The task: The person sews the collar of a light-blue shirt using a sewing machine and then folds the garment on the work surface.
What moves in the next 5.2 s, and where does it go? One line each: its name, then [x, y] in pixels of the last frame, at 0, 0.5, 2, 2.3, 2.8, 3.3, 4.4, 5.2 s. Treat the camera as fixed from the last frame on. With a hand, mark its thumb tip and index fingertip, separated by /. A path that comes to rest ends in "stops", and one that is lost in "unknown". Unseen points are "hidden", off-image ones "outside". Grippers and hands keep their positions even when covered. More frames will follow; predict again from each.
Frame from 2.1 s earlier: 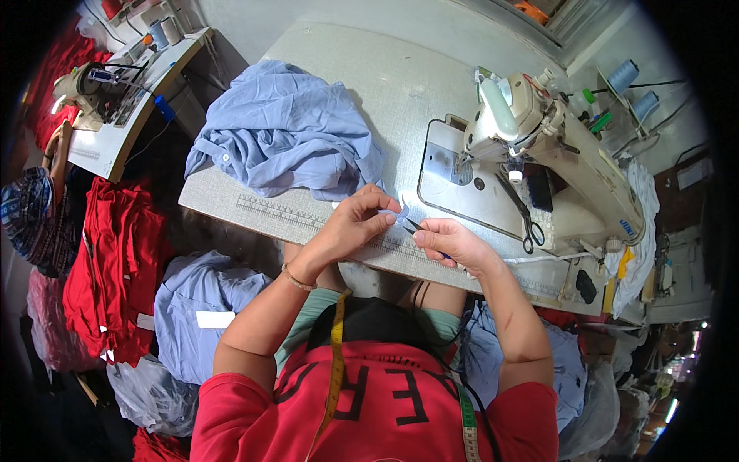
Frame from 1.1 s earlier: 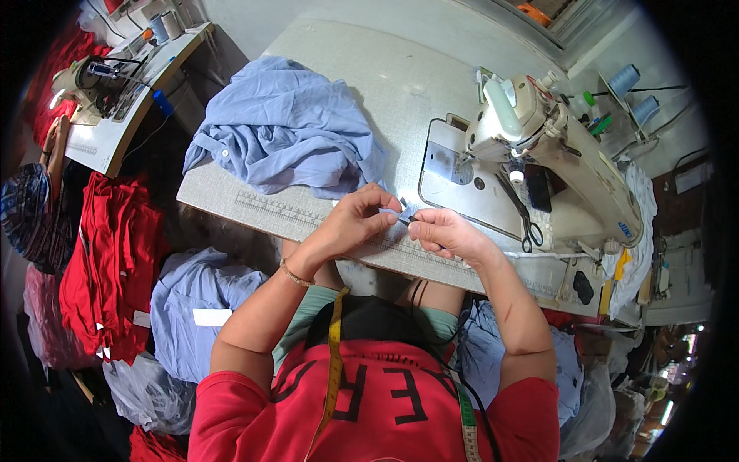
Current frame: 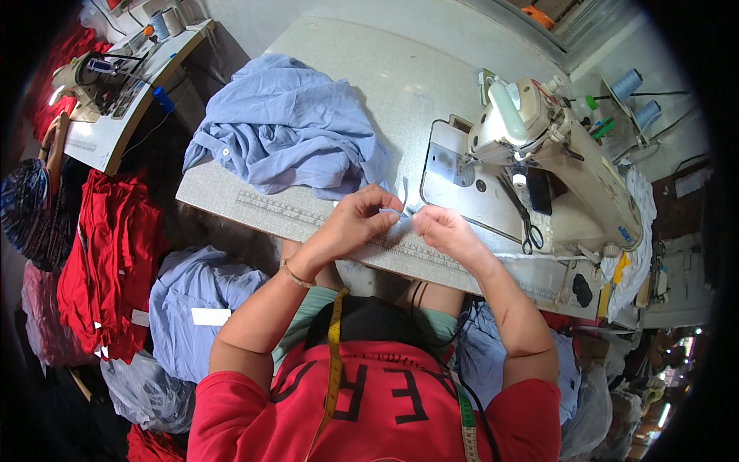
light-blue button shirt: [286, 127] [292, 130] [289, 137] [298, 139] [301, 137] [303, 136] [290, 165] [317, 194]
blue-handled thread snips: [416, 216] [423, 216] [410, 233] [475, 216] [495, 227] stops
left hand: [398, 218]/[398, 212] [392, 221]/[391, 215] [389, 236]/[394, 222] [366, 294]/[363, 286] [394, 242]/[397, 230] [394, 229]/[406, 213] [288, 219]/[282, 213] [174, 161]/[178, 167]
right hand: [418, 214]/[423, 232] [406, 223]/[414, 192] [414, 242]/[422, 233] [474, 227]/[479, 210] [421, 223]/[426, 215] [424, 215]/[424, 215] [458, 223]/[466, 219] [420, 171]/[402, 159]

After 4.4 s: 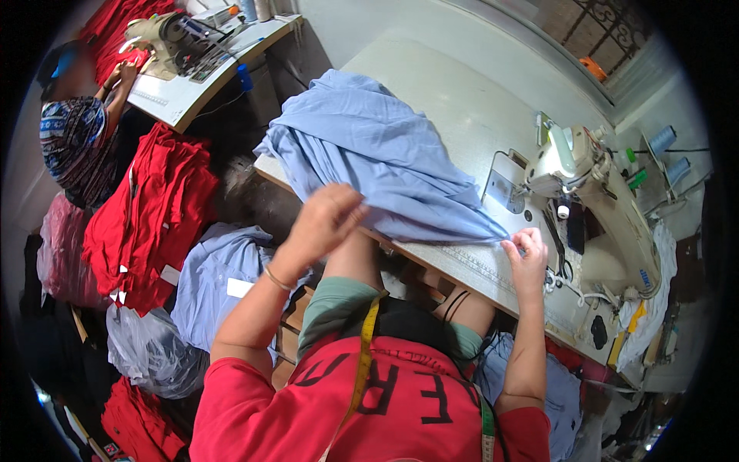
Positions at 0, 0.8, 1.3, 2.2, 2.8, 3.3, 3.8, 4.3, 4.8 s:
light-blue button shirt: [369, 162] [387, 193] [412, 184] [441, 228] [425, 177] [393, 215] [382, 219] [407, 218] [416, 217]
left hand: [361, 208]/[356, 202] [266, 130]/[265, 137] [345, 241]/[339, 210] [187, 163]/[191, 120] outside [343, 143]/[350, 135] [327, 225]/[341, 203] [379, 188]/[376, 180] [414, 168]/[409, 162]
right hand: [503, 243]/[510, 241] [485, 187]/[469, 176] [491, 119]/[480, 109] [682, 300]/[673, 228] [626, 241]/[642, 166] [470, 195]/[468, 166] [402, 209]/[402, 183] [430, 197]/[435, 172] [438, 188]/[440, 181]

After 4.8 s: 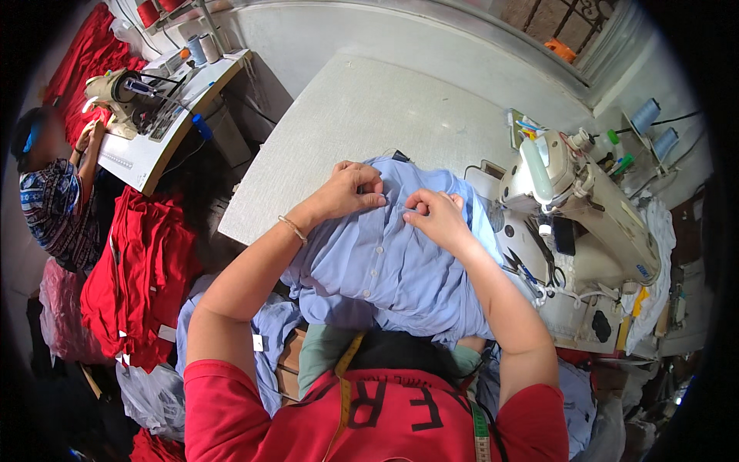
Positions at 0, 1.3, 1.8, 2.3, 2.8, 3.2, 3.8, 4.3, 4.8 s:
light-blue button shirt: [393, 252] [394, 252] [392, 252] [401, 247] [391, 242] [389, 238] [384, 239] [377, 240] [382, 250]
left hand: [383, 202]/[377, 195] [390, 198]/[387, 192] [389, 200]/[386, 194] [384, 278]/[390, 252] [394, 299]/[389, 265] [392, 299]/[388, 268] [395, 299]/[390, 267] [395, 302]/[390, 283] [396, 310]/[394, 287]
right hand: [411, 219]/[413, 210] [411, 200]/[410, 193] [406, 203]/[398, 198] [406, 205]/[395, 202] [402, 209]/[394, 206] [400, 211]/[397, 199] [399, 209]/[401, 203] [400, 196]/[398, 189] [404, 208]/[402, 201]

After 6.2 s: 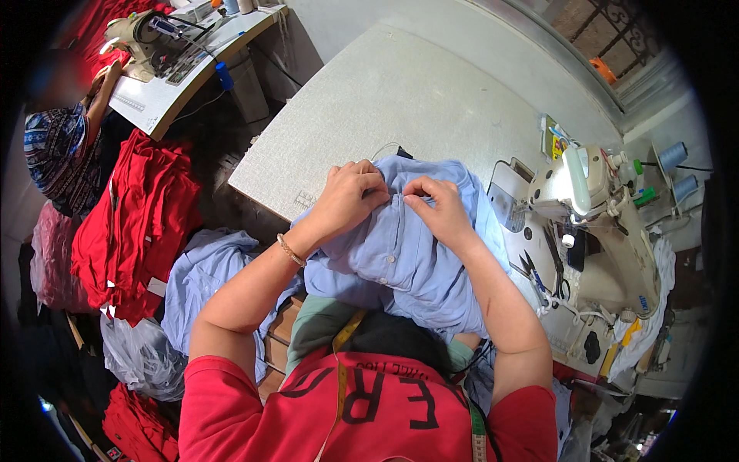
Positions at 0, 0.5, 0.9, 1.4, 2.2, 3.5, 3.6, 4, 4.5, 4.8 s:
light-blue button shirt: [402, 245] [400, 247] [398, 243] [397, 242] [385, 244] [153, 307] [154, 310] [132, 325] [162, 341] [142, 307]
left hand: [385, 199]/[382, 196] [384, 203]/[381, 194] [389, 292]/[392, 262] [376, 298]/[374, 277] [298, 228]/[323, 232] unknown
right hand: [407, 200]/[409, 196] [408, 203]/[399, 202] [409, 205]/[397, 203] [414, 208]/[399, 203] [430, 266]/[418, 251] [346, 307]/[341, 298] [329, 312]/[322, 297] [268, 278]/[248, 248] [239, 257]/[232, 255] [153, 133]/[143, 133]

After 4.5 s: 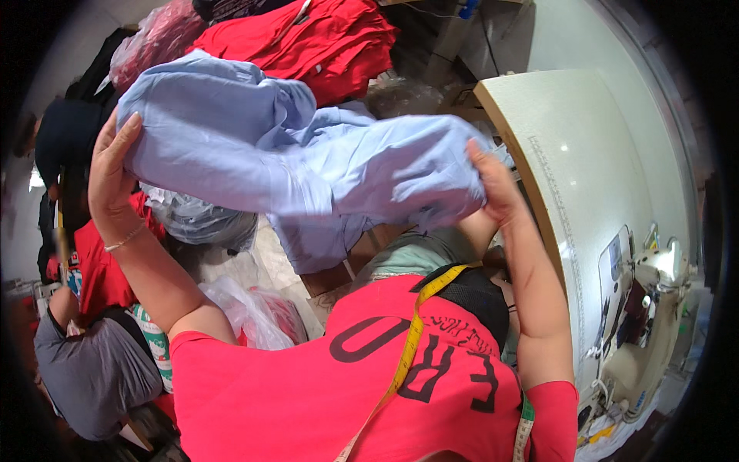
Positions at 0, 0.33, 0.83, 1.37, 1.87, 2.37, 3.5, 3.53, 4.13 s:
light-blue button shirt: [294, 156] [297, 109] [319, 164] [338, 184] [418, 87] [623, 99] [576, 145] stops
left hand: [136, 114]/[147, 96] [78, 111]/[82, 99] [224, 247]/[223, 230] [228, 243]/[230, 224] outside [515, 5]/outside [583, 229]/[591, 202] [581, 229]/[586, 201] [558, 244]/[568, 222]
right hand: [470, 139]/[448, 134] [499, 1]/outside [452, 151]/[446, 142] [464, 160]/[459, 153] [644, 68]/[640, 65] unknown

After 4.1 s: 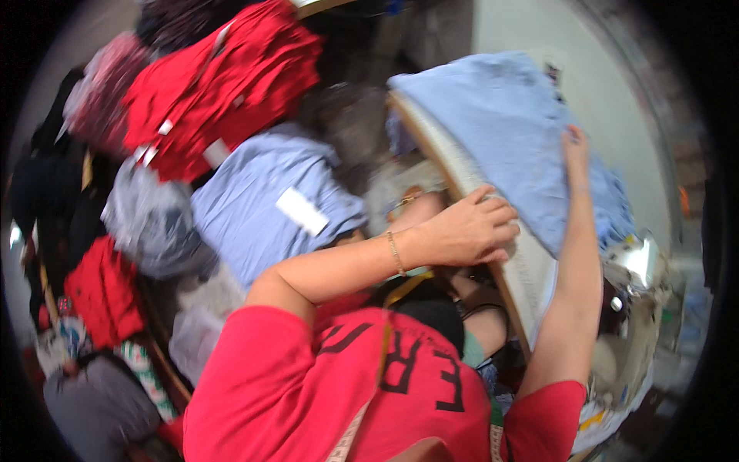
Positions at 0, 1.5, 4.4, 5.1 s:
light-blue button shirt: [275, 206] [239, 235] [196, 156] [253, 224]
left hand: [498, 255]/[507, 231] [244, 185]/[251, 189] unknown
right hand: [564, 133]/[568, 128] [318, 241]/[313, 234] outside [375, 190]/[360, 186]

